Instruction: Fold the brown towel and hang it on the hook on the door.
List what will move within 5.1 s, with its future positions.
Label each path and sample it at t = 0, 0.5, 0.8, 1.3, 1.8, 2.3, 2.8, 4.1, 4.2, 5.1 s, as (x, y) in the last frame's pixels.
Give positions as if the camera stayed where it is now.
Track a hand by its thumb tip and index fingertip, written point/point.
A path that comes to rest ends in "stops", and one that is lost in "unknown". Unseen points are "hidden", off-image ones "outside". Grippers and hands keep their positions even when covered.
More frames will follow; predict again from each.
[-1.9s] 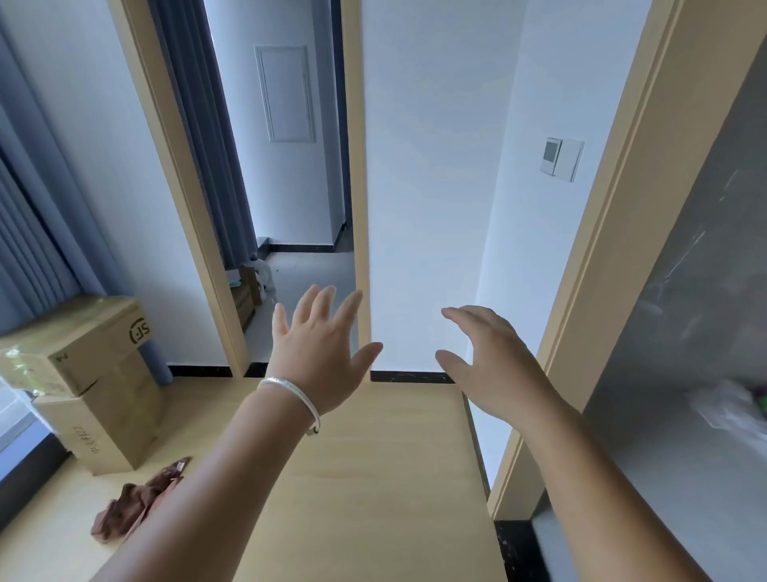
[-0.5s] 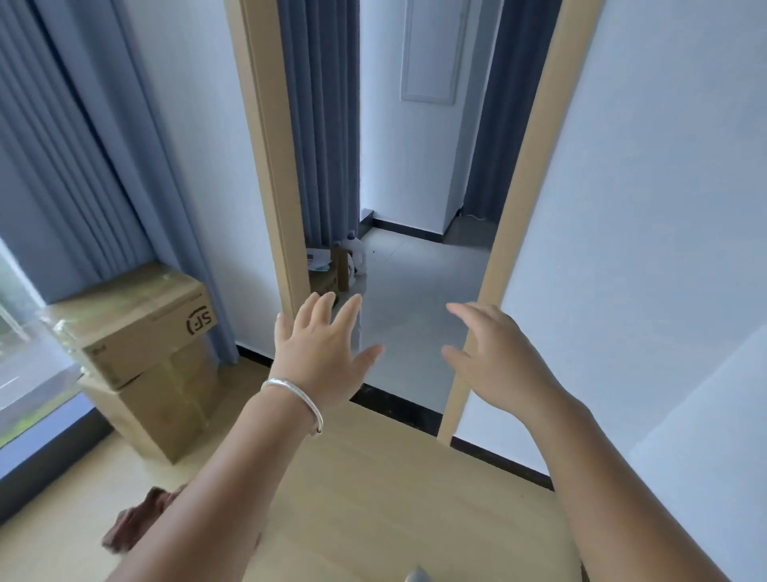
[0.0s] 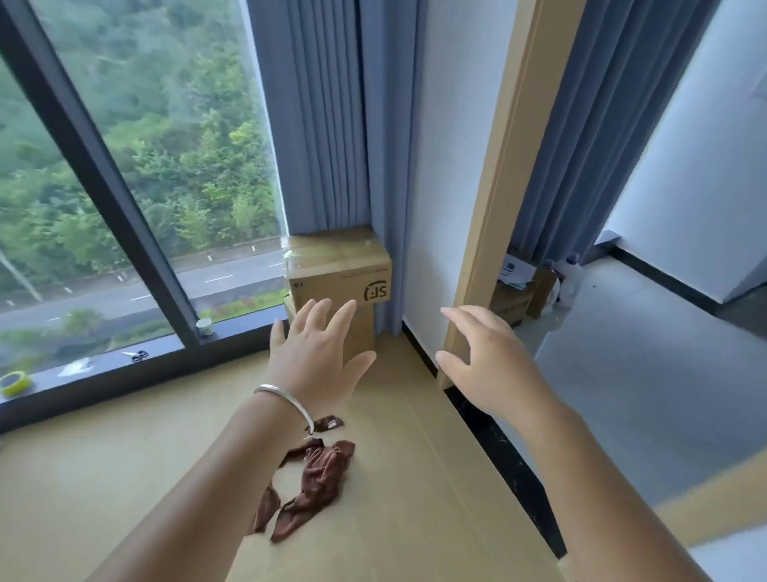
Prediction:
brown towel: (268, 498) (268, 498) (268, 498) (268, 498) (268, 498) (267, 462) (266, 504) outside outside outside
left hand: (372, 345)/(351, 293) (238, 342)/(212, 319) (220, 381)/(198, 368) (223, 491)/(205, 485) (234, 555)/(234, 533) (235, 536)/(235, 525) outside/(210, 581) outside outside outside
right hand: (440, 346)/(442, 303) (296, 321)/(285, 294) (268, 352)/(254, 335) (259, 437)/(242, 437) (273, 503)/(253, 510) (263, 503)/(260, 509) (237, 473)/(236, 478) outside (172, 580)/outside outside

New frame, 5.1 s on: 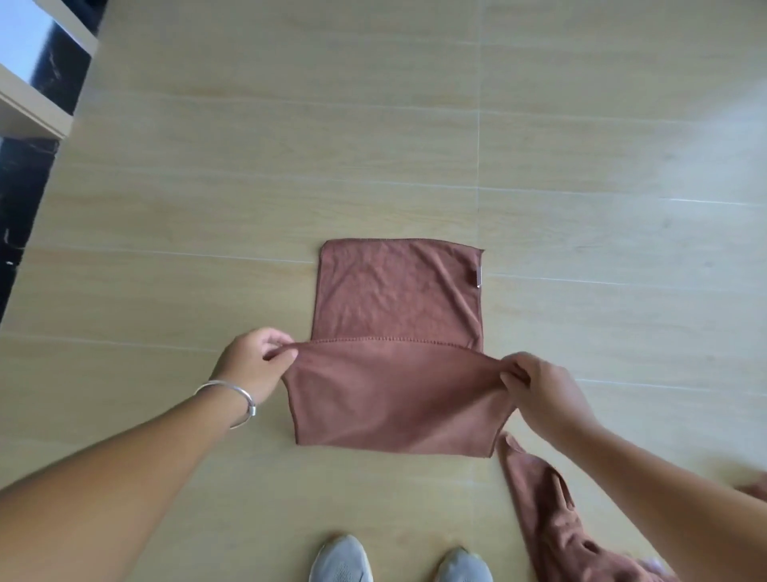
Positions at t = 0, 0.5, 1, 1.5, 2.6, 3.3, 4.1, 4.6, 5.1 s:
brown towel: (399, 360) (399, 328) (400, 324) (401, 294) (410, 291) hidden hidden hidden hidden
left hand: (290, 354)/(294, 349) (326, 237)/(325, 234) (367, 331)/(367, 300) (359, 356)/(366, 326) (334, 313)/(348, 297) unknown
right hand: (506, 375)/(497, 372) (477, 245)/(479, 253) (427, 324)/(429, 296) (432, 363)/(426, 333) (520, 313)/(503, 316) unknown

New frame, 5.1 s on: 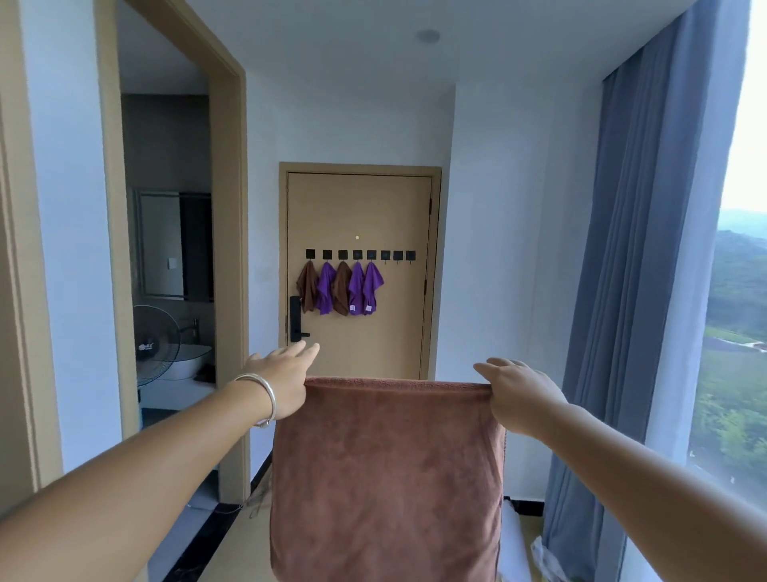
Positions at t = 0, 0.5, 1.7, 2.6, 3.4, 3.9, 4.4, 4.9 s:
brown towel: (387, 482) (340, 402) (369, 338) (349, 313) (368, 296) (372, 295) (370, 284) (375, 278)
left hand: (285, 377)/(316, 336) (263, 338)/(292, 309) (323, 306)/(337, 294) (319, 291)/(332, 283) (342, 277)/(350, 272) (349, 275)/(356, 270) (350, 267)/(358, 262) (359, 262)/(364, 263)
right hand: (502, 383)/(477, 371) (427, 335)/(411, 324) (419, 306)/(412, 308) (391, 291)/(386, 293) (399, 281)/(394, 278) (402, 279)/(397, 277) (400, 269)/(394, 268) (401, 265)/(395, 264)

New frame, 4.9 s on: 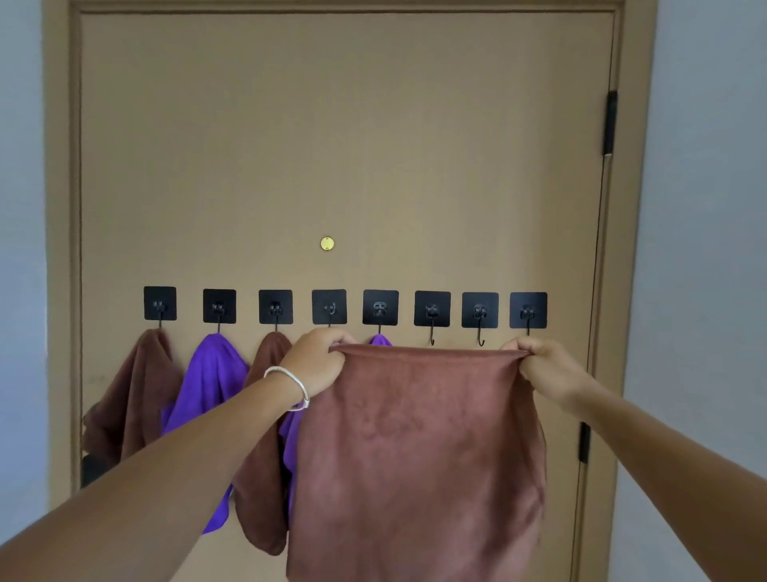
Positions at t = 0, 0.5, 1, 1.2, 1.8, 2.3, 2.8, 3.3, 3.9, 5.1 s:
brown towel: (417, 462) (438, 418) (436, 404) (429, 417) (449, 415) (444, 392) hidden hidden hidden hidden
left hand: (335, 355)/(359, 360) (372, 331)/(385, 327) (390, 346)/(404, 336) (401, 365)/(406, 363) (419, 401)/(401, 391) (240, 416)/(236, 378) outside unknown
right hand: (532, 371)/(503, 370) (472, 329)/(491, 338) (466, 348)/(449, 332) (454, 380)/(444, 366) (455, 379)/(442, 376) (349, 371)/(341, 364) outside unknown

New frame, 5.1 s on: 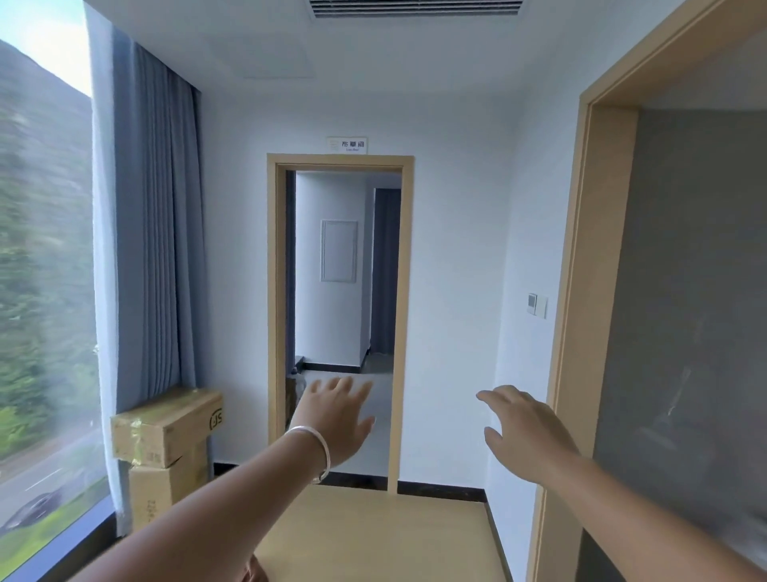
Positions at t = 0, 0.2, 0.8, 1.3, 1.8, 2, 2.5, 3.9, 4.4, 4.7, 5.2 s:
brown towel: (255, 571) (255, 571) (255, 571) (255, 571) (255, 571) (255, 571) (255, 571) (255, 571) (255, 571) outside (237, 574)
left hand: (375, 416)/(370, 379) (367, 405)/(362, 374) (402, 364)/(398, 346) (415, 357)/(410, 341) (385, 331)/(383, 319) (368, 329)/(365, 319) (303, 340)/(297, 330) outside outside outside outside
right hand: (489, 420)/(476, 388) (468, 411)/(457, 384) (472, 369)/(464, 353) (470, 365)/(465, 351) (427, 334)/(423, 323) (407, 333)/(402, 323) (340, 339)/(333, 331) (273, 540)/(257, 548) outside outside (228, 553)/(231, 555)

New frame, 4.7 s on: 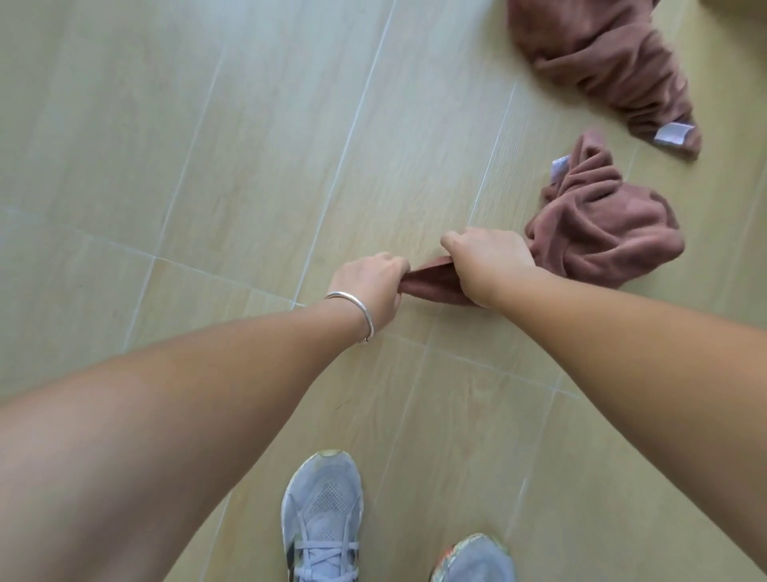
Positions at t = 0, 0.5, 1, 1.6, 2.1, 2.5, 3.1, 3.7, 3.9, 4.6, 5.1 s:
brown towel: (581, 232) (588, 187) hidden outside (122, 151) (122, 151) (127, 169) (45, 378) outside hidden hidden
left hand: (395, 282)/(402, 274) outside unknown
right hand: (470, 260)/(458, 255) outside unknown

